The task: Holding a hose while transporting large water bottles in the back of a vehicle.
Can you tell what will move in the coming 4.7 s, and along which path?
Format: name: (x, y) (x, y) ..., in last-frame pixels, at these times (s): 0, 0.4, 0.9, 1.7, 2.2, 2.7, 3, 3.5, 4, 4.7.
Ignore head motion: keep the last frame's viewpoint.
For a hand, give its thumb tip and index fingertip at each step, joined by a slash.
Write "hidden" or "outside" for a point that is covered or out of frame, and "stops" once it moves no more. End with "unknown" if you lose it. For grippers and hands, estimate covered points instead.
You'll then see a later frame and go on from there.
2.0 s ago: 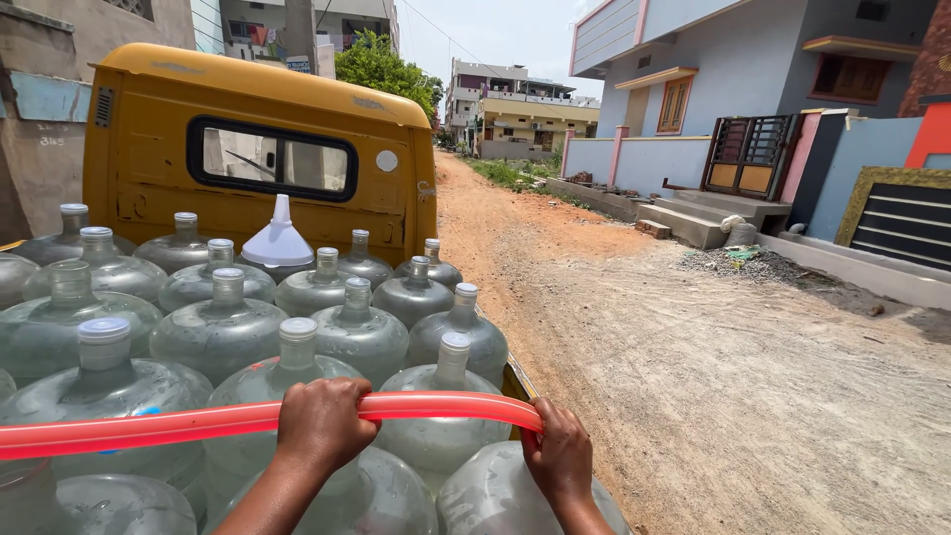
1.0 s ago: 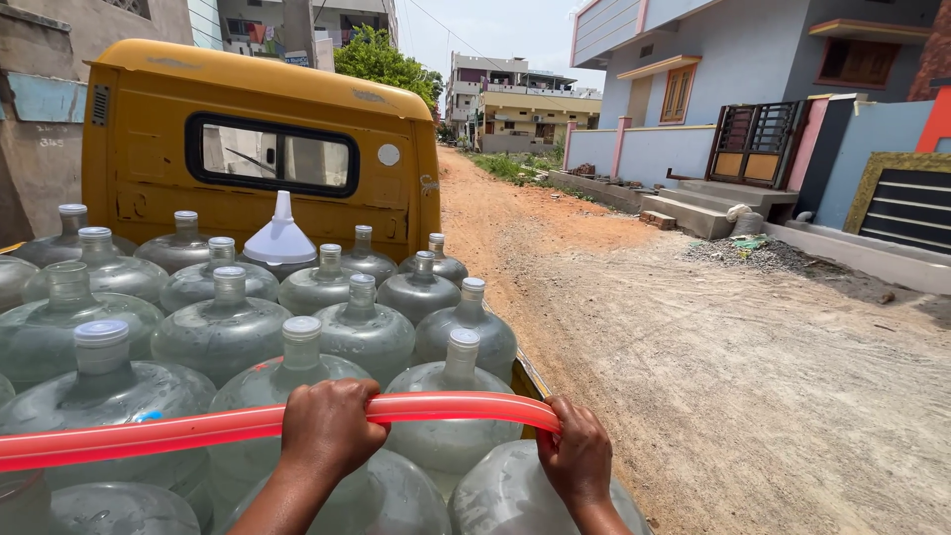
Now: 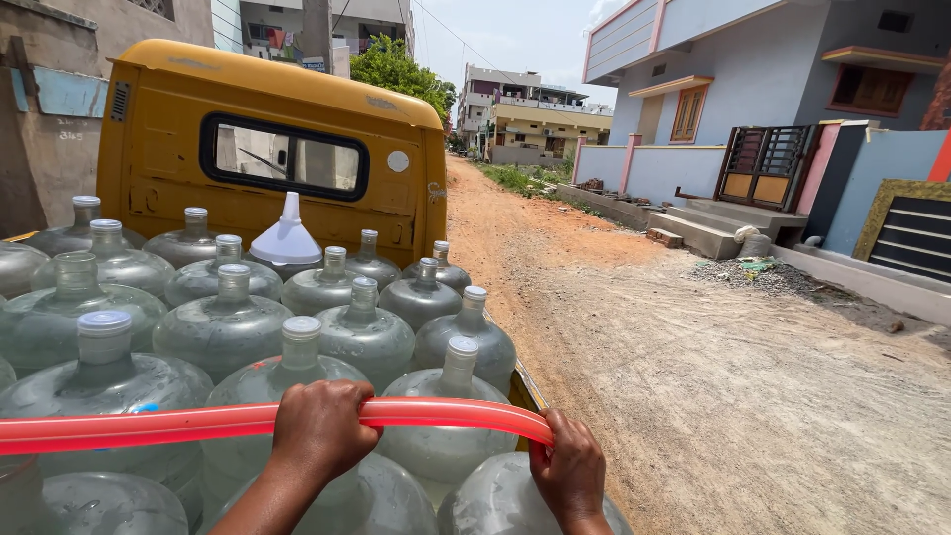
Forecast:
red hose: (253, 421) (258, 420) (259, 421) (249, 423) (275, 335) outside outside outside outside outside
white plastic bottle cap: hidden hidden hidden hidden outside outside outside outside outside (591, 459)
left hand: (363, 423)/(368, 409) (365, 422)/(366, 410) (362, 423)/(363, 407) (357, 426)/(353, 411) (253, 349)/(245, 325) outside outside outside outside outside
right hand: (535, 429)/(541, 419) (531, 437)/(537, 420) (520, 447)/(531, 440) outside/(613, 503) (545, 513)/(525, 492) outside outside outside outside (588, 448)/(581, 445)

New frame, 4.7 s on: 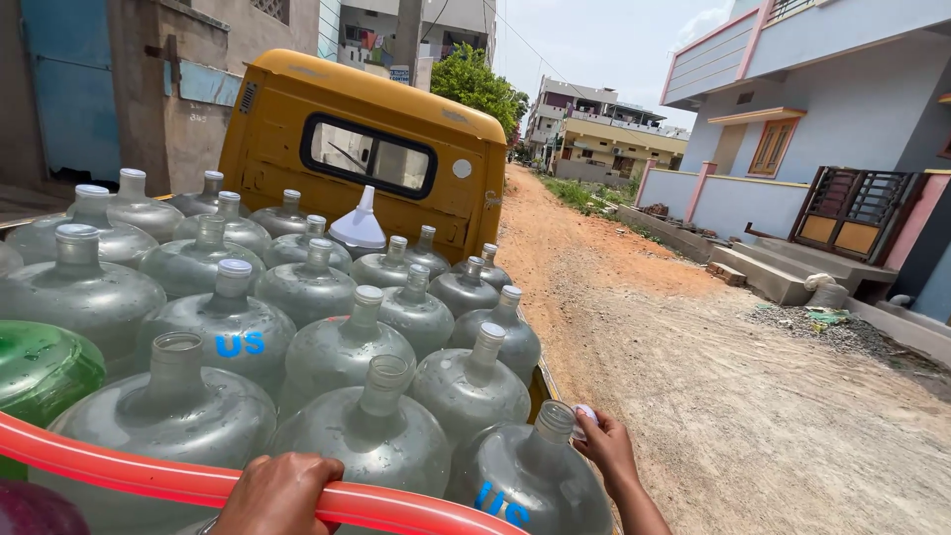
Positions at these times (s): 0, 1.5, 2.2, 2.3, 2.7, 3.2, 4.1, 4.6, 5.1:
red hose: (220, 487) (185, 494) (201, 480) (205, 481) (300, 490) (302, 498) (271, 501) (248, 481) (100, 474)
white plastic bottle cap: (584, 419) (535, 412) stops
left hand: (317, 508)/(339, 478) (308, 516)/(298, 507) (308, 503)/(326, 471) (317, 506)/(329, 468) (281, 500)/(274, 487) (308, 501)/(276, 501) (253, 532)/(244, 474) (289, 518)/(239, 492) (290, 498)/(222, 501)
right hand: (585, 413)/(581, 414) (526, 425)/(534, 413) (530, 423)/(536, 400) (542, 442)/(542, 402) outside outside/(558, 519) unknown

